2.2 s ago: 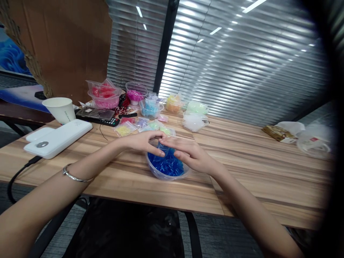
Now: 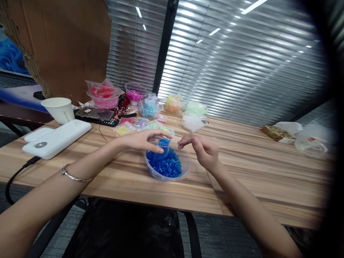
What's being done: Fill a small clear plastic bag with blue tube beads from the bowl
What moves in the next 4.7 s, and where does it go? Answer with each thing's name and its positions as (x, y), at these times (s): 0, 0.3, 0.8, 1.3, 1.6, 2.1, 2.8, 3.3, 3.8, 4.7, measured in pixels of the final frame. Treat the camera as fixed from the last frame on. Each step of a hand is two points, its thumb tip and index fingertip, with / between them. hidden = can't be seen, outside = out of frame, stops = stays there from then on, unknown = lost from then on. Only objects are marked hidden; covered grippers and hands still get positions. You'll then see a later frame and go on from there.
small clear bag of blue beads: (164, 147) (162, 148) (162, 147) (160, 144) (159, 145) (159, 146) (162, 150) (161, 156) stops
small clear whitish plastic bag: (195, 118) (195, 118) (195, 118) (195, 118) (195, 118) (197, 118) (201, 116) (206, 114) (216, 114) (199, 119)
left hand: (163, 153)/(173, 139) (163, 151)/(173, 140) (164, 146)/(172, 133) (165, 144)/(171, 134) (160, 127)/(170, 133) (156, 121)/(168, 131) (165, 142)/(173, 139) (163, 131)/(171, 138) (155, 143)/(154, 147) (167, 142)/(174, 139)
right hand: (192, 139)/(180, 145) (199, 124)/(190, 121) (199, 128)/(198, 121) (198, 129)/(199, 120) (197, 131)/(198, 119) (203, 129)/(203, 120) (211, 126)/(212, 115) (215, 125)/(217, 112) (218, 123)/(229, 113) (201, 125)/(206, 118)

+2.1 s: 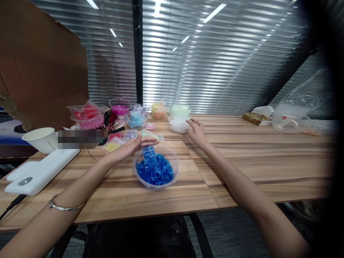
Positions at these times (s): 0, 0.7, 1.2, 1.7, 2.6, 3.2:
small clear bag of blue beads: (149, 156) (151, 159) (151, 165) stops
small clear whitish plastic bag: (181, 121) (184, 118) (187, 116) (197, 115) (181, 122) (167, 132)
left hand: (140, 133)/(155, 139) (152, 151)/(160, 146) (147, 142)/(158, 146) (145, 153)/(145, 157) (152, 151)/(158, 146) (147, 186)/(165, 158)
right hand: (189, 129)/(188, 121) (195, 126)/(193, 116) (198, 125)/(196, 112) (200, 122)/(207, 112) (184, 127)/(188, 120) (170, 135)/(170, 127)

